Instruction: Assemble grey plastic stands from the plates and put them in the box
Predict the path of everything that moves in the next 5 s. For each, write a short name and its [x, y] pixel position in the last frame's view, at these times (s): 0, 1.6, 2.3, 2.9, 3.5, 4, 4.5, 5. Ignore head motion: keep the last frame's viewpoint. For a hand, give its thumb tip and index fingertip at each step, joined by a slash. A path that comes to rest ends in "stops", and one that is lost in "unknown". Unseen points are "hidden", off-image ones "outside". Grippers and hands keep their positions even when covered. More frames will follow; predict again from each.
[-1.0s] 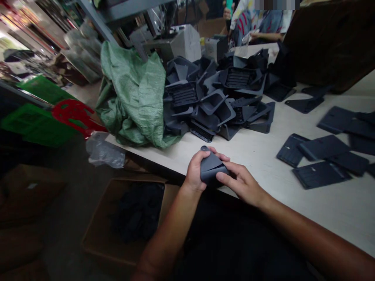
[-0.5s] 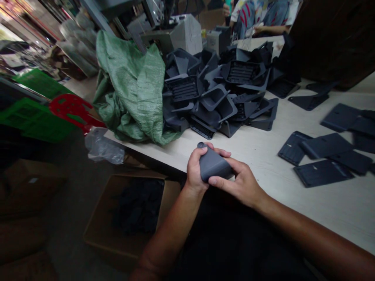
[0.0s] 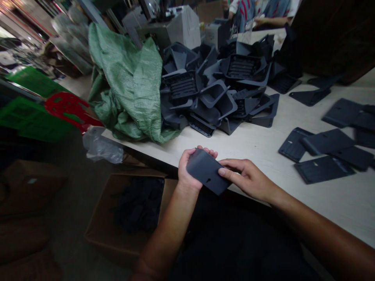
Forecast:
assembled grey plastic stand: [208, 171] [203, 173] [224, 183] [214, 162] [205, 170] [214, 175] [217, 177] [205, 179]
left hand: [195, 148]/[199, 149] [192, 155]/[197, 154] [203, 161]/[203, 170] [206, 176]/[204, 175] [191, 151]/[207, 154] [206, 161]/[213, 161] [206, 161]/[214, 160] [194, 161]/[200, 160]
right hand: [217, 171]/[211, 171] [213, 177]/[207, 173] [219, 166]/[222, 177] [222, 165]/[222, 173] [214, 186]/[213, 186] [215, 187]/[216, 189] [209, 194]/[216, 190] [218, 183]/[214, 180]

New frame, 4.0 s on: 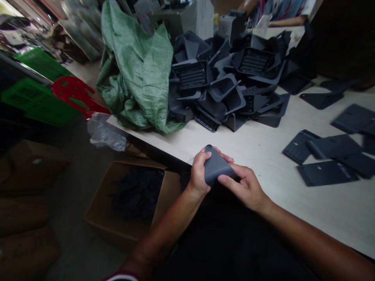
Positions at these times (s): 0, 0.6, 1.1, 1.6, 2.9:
assembled grey plastic stand: [217, 166] [220, 169] [207, 170] [194, 192] hidden
left hand: [210, 153]/[218, 153] [211, 152]/[218, 153] [198, 151]/[205, 152] [177, 177]/[179, 179] unknown
right hand: [218, 178]/[217, 181] [211, 184]/[218, 181] [221, 175]/[216, 172] [209, 186]/[204, 181] unknown

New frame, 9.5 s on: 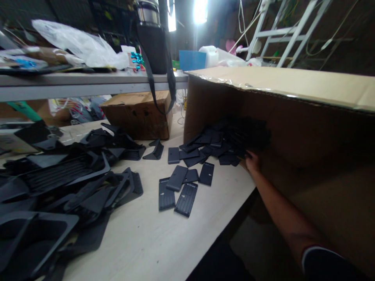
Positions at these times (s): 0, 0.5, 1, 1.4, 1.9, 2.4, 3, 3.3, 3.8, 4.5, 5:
flat grey plastic cover plate: hidden [244, 161] [233, 169] [214, 173] [185, 210] [183, 208] [183, 211] [183, 213] [182, 213] [179, 219] [167, 231]
ribbed grey plastic stand bracket: hidden hidden hidden hidden hidden hidden [14, 249] [17, 254] hidden hidden outside

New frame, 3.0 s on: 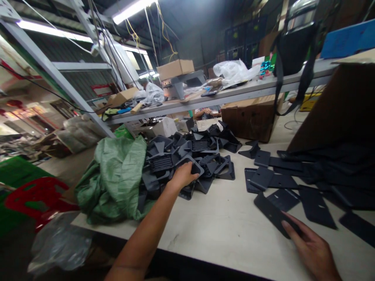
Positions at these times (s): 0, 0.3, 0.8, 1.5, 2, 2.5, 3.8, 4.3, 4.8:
flat grey plastic cover plate: [275, 214] [275, 215] [274, 215] [269, 216] [254, 216] stops
ribbed grey plastic stand bracket: [190, 166] [191, 169] [160, 170] [174, 191] [214, 222] [223, 202] [224, 206] stops
black smartphone: hidden hidden hidden hidden hidden [207, 92] hidden [210, 88] [196, 114]
left hand: [196, 173]/[193, 165] [193, 169]/[191, 169] [158, 164]/[161, 164] [162, 178]/[167, 180] [210, 205]/[208, 211] [221, 183]/[220, 187] [183, 191]/[186, 181] [186, 148]/[198, 149] [191, 100]/[211, 105]
right hand: [284, 221]/[283, 213] [283, 221]/[283, 214] [284, 221]/[285, 213] [280, 220]/[284, 212] [262, 214]/[265, 214] [257, 161]/[257, 161] unknown

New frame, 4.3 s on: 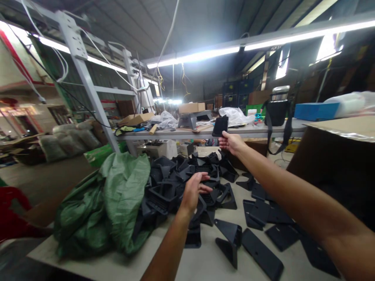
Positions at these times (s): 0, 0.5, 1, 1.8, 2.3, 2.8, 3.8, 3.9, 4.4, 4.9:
ribbed grey plastic stand bracket: [229, 240] [229, 240] [229, 240] [229, 240] [229, 240] [229, 240] [229, 240] [229, 240] [232, 236] [226, 253]
black smartphone: [220, 126] [212, 145] [216, 140] [220, 127] hidden hidden hidden hidden hidden hidden
grey U-shaped plastic stand bracket: [191, 237] [191, 237] [191, 237] [191, 237] [191, 237] [191, 237] [191, 237] [191, 237] [181, 233] [177, 236]
left hand: [200, 172]/[208, 174] [208, 134]/[223, 140] [205, 138]/[216, 144] unknown
right hand: [220, 131]/[217, 135] [216, 157]/[219, 169] [220, 149]/[221, 160] [223, 132]/[221, 138] unknown

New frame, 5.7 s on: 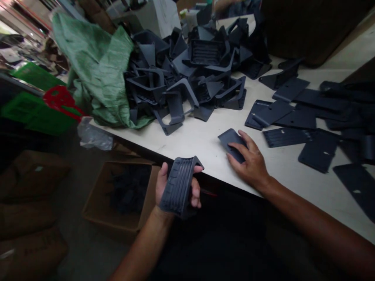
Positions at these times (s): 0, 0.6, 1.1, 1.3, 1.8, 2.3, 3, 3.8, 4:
flat grey plastic cover plate: [234, 144] [234, 146] [208, 163] [190, 174] [191, 171] [192, 179] [191, 184] [192, 193] [189, 191]
ribbed grey plastic stand bracket: [179, 187] [175, 191] [165, 185] [163, 181] [168, 179] [167, 179] [167, 184] [161, 195] [163, 193]
left hand: [166, 162]/[200, 169] [162, 162]/[191, 168] [156, 160]/[183, 157] [158, 159]/[182, 156] [169, 159]/[190, 159] [174, 171]/[193, 160] [178, 164]/[183, 164] [174, 169]/[183, 171] [171, 167]/[180, 168]
right hand: [229, 155]/[227, 145] [228, 158]/[230, 142] [197, 184]/[200, 162] [181, 194]/[183, 171] [183, 191]/[186, 171] [183, 178]/[190, 170] [176, 193]/[184, 175] [173, 202]/[182, 181] [170, 204]/[176, 185]

